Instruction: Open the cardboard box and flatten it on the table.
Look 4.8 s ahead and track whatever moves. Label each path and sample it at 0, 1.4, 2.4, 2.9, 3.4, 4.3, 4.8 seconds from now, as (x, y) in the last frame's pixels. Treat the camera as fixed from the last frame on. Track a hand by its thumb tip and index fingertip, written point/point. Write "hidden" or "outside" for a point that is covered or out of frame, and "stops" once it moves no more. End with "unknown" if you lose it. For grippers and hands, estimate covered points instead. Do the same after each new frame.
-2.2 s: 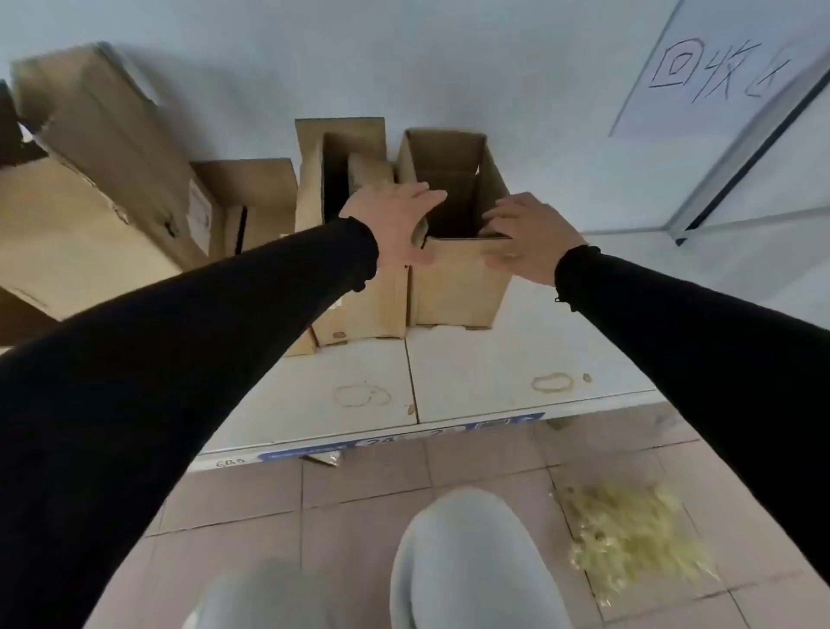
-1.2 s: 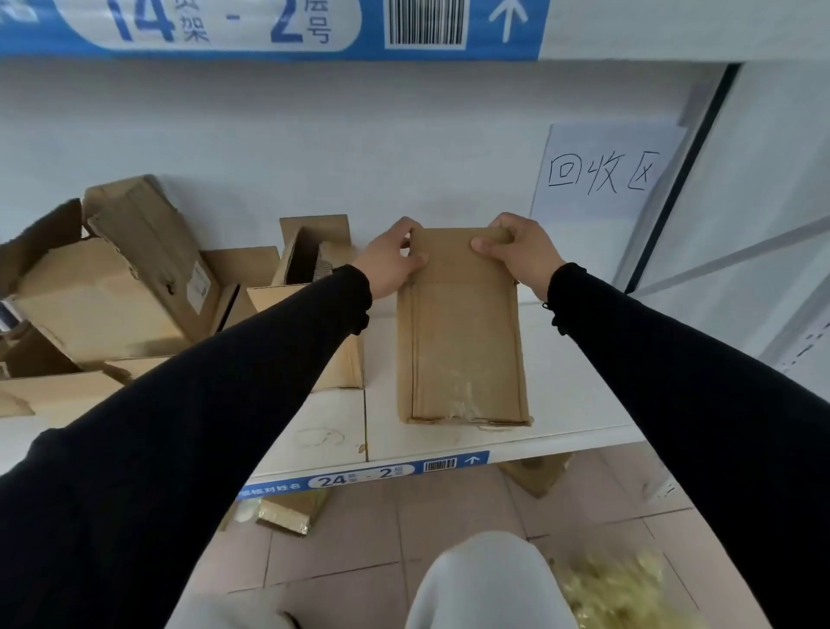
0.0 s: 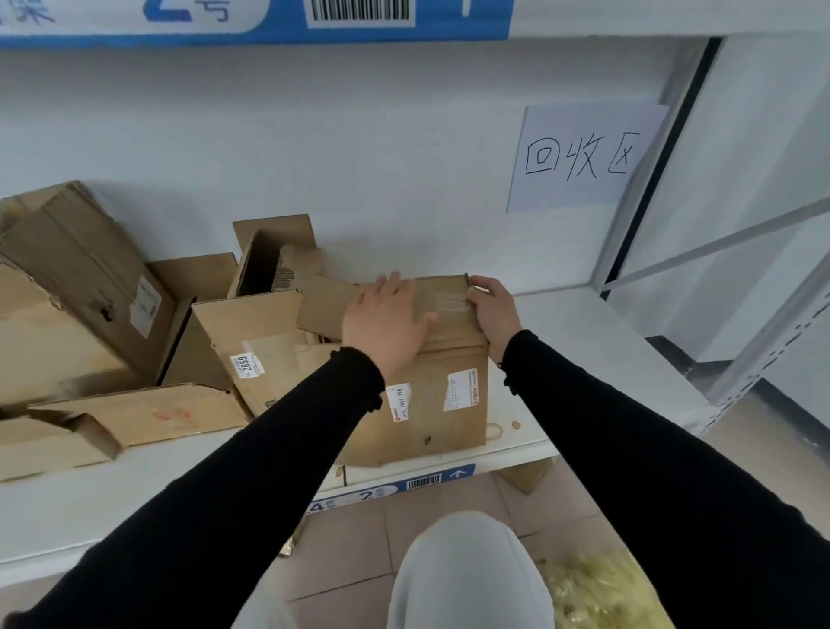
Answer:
cardboard box with two white labels: (409, 376) (418, 380) (477, 309) (434, 342) (440, 342) (455, 319) (455, 317)
strip of clear packing tape: (444, 301) (467, 307) (441, 229) (382, 296) (438, 300) (433, 296) (467, 298)
left hand: (429, 314)/(407, 276) (454, 327)/(423, 289) (478, 314)/(407, 238) (395, 335)/(360, 280) (394, 352)/(400, 295) (446, 334)/(416, 271) (450, 336)/(419, 276)
right hand: (470, 293)/(467, 282) (481, 301)/(488, 310) (468, 228)/(455, 236) (392, 282)/(383, 296) (459, 285)/(449, 282) (440, 289)/(438, 299) (470, 280)/(466, 292)

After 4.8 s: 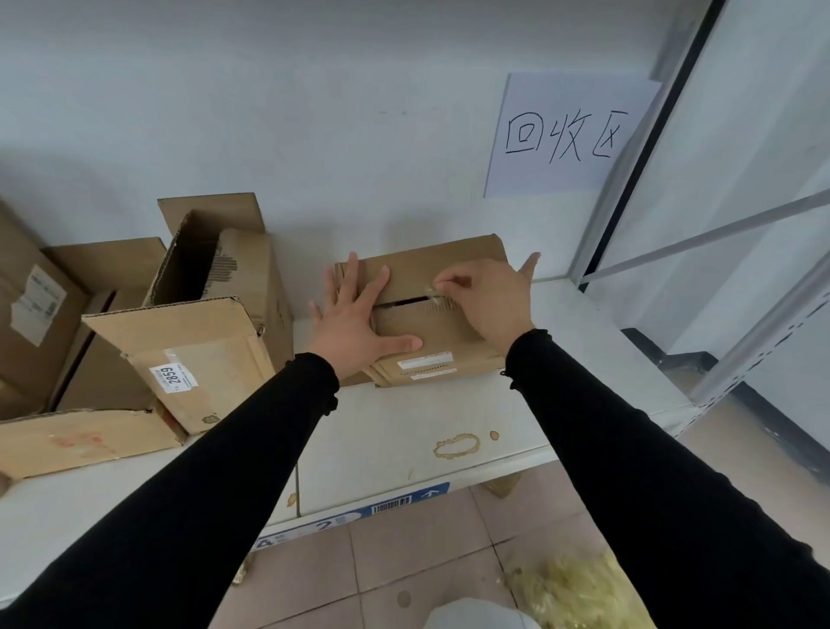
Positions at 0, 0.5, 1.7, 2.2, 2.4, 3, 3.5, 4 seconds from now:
cardboard box with two white labels: (428, 318) (406, 351) (407, 345) stops
strip of clear packing tape: (441, 296) (417, 311) (425, 297) (419, 301) (424, 301) (447, 294) (466, 288) (489, 298)
left hand: (422, 341)/(385, 268) (402, 347)/(356, 285) (396, 313)/(391, 279) stops
right hand: (445, 274)/(440, 288) (427, 299)/(422, 306) (431, 288)/(434, 299) (435, 287)/(441, 262) (443, 296)/(437, 254) (422, 299)/(416, 301) (450, 287)/(462, 281) (504, 294)/(493, 299)

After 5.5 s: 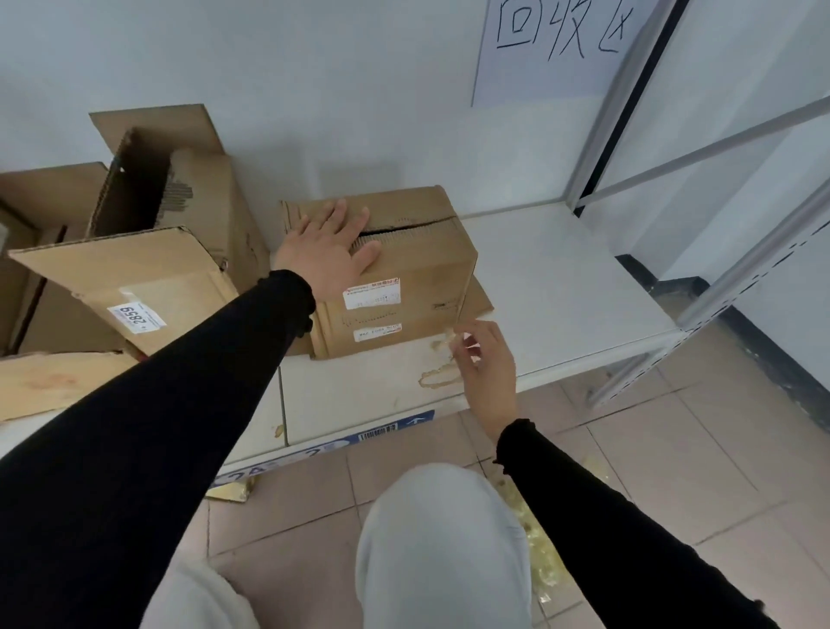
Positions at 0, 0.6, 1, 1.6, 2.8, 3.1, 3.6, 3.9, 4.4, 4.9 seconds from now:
cardboard box with two white labels: (386, 272) (383, 277) (379, 272) (380, 278) (432, 290) (436, 273) (402, 260) (385, 295) (389, 300) (381, 305)
strip of clear packing tape: (454, 342) (406, 404) stops
left hand: (376, 240)/(362, 206) (376, 241)/(364, 205) (379, 245)/(341, 187) (354, 216)/(328, 200) (391, 256)/(345, 139) (364, 224)/(373, 225) (354, 301)/(393, 262) (378, 362)/(383, 327) (367, 319)/(355, 289) (377, 281)/(366, 257)
right hand: (458, 343)/(452, 333) (422, 418)/(408, 408) (487, 301)/(484, 293) (497, 202)/(482, 195) (537, 243)/(556, 217) (593, 236)/(579, 224) (536, 271)/(536, 296) (509, 322)/(520, 316) (408, 317)/(414, 288) (408, 275)/(414, 254)

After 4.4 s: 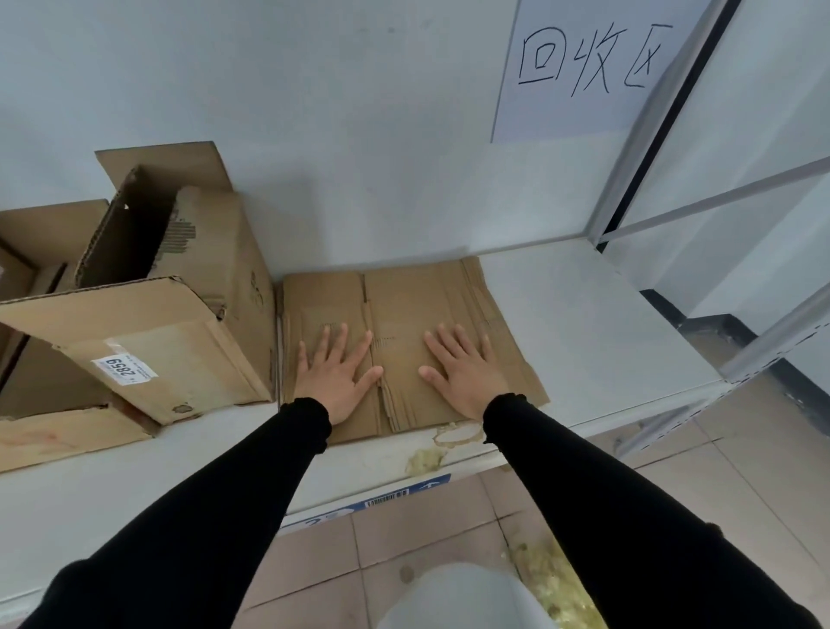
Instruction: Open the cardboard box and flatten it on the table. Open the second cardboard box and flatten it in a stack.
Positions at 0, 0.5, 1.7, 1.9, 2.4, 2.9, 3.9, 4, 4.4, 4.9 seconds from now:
cardboard box with two white labels: (402, 348) (394, 352) (408, 339) (438, 337) (551, 302) (546, 304) (553, 310) stops
cardboard box with black marks and numbered label: (166, 298) (166, 298) (166, 298) (166, 298) (166, 298) (166, 298) (166, 298) (166, 298) (242, 295) (303, 333)
left hand: (378, 365)/(365, 330) (390, 322)/(378, 296) (341, 353)/(308, 308) (350, 332)/(328, 295) (478, 305)/(455, 271) (478, 310)/(460, 285) (137, 358)/(112, 277) (79, 353)/outside (71, 275)/(83, 261) (60, 260)/(83, 259)
right hand: (423, 364)/(429, 330) (422, 315)/(428, 293) (486, 358)/(511, 324) (531, 341)/(549, 310) (638, 307)/(644, 281) (639, 304)/(635, 293) (241, 337)/(241, 275) (191, 342)/(202, 274) (180, 223)/(198, 229) (248, 227)/(298, 152)

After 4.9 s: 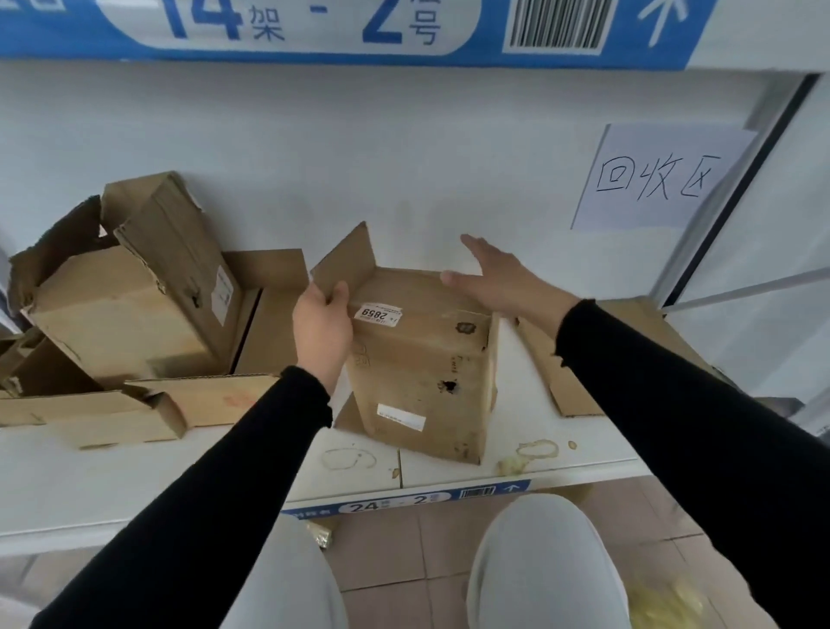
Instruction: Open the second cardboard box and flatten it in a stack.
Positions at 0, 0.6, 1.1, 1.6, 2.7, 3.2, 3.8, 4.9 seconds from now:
cardboard box with black marks and numbered label: (415, 357) (401, 359) (403, 363) (402, 362) (427, 342) (437, 371) stops
strip of clear packing tape: (428, 322) (443, 304) (451, 301) (450, 294) (369, 285) (378, 333) (421, 333) (475, 322)
left hand: (337, 284)/(349, 285) (439, 311)/(421, 281) (438, 319)/(419, 287) (439, 319)/(420, 287) (412, 371)/(348, 291) (400, 394)/(370, 332) (401, 362)/(368, 313) (392, 339)/(389, 312)
right hand: (439, 275)/(462, 233) (452, 321)/(459, 301) (460, 309)/(461, 307) (448, 296)/(471, 312) (366, 284)/(372, 302) (390, 325)/(386, 334) (459, 303)/(457, 301) (478, 302)/(474, 305)

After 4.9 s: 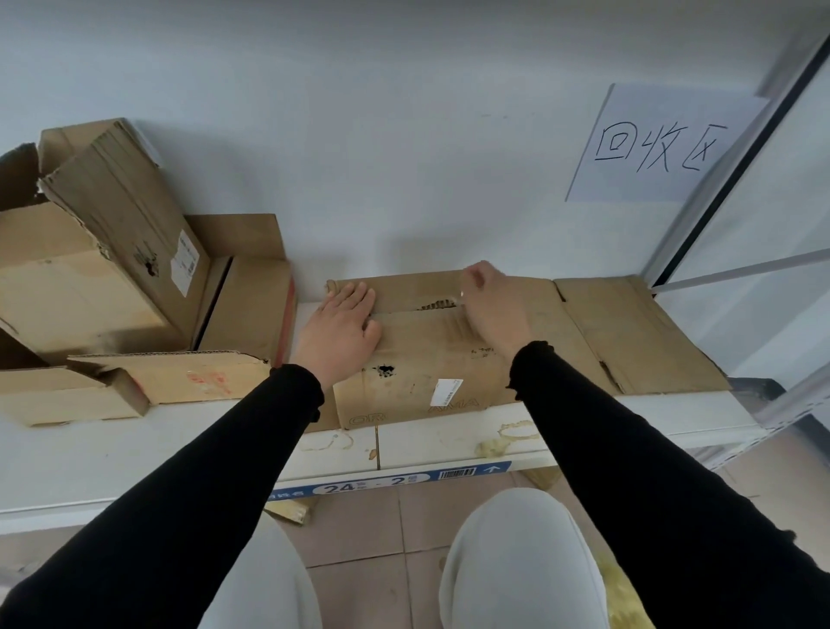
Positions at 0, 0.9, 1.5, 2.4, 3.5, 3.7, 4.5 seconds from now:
cardboard box with black marks and numbered label: (415, 353) (419, 353) (423, 352) (424, 333) (422, 333) (418, 333) (406, 334)
strip of clear packing tape: (459, 298) (491, 300) (492, 308) (504, 402) (496, 437) stops
left hand: (369, 315)/(368, 285) (372, 315)/(370, 285) (372, 316)/(371, 286) (384, 299)/(373, 274) (386, 304)/(369, 258) (388, 307)/(355, 251) (337, 235)/(325, 217)
right hand: (464, 277)/(460, 280) (496, 293)/(487, 299) (496, 297)/(487, 323) (504, 417)/(496, 408) (516, 337)/(531, 321) (485, 277)/(505, 255) (525, 239)/(501, 241)

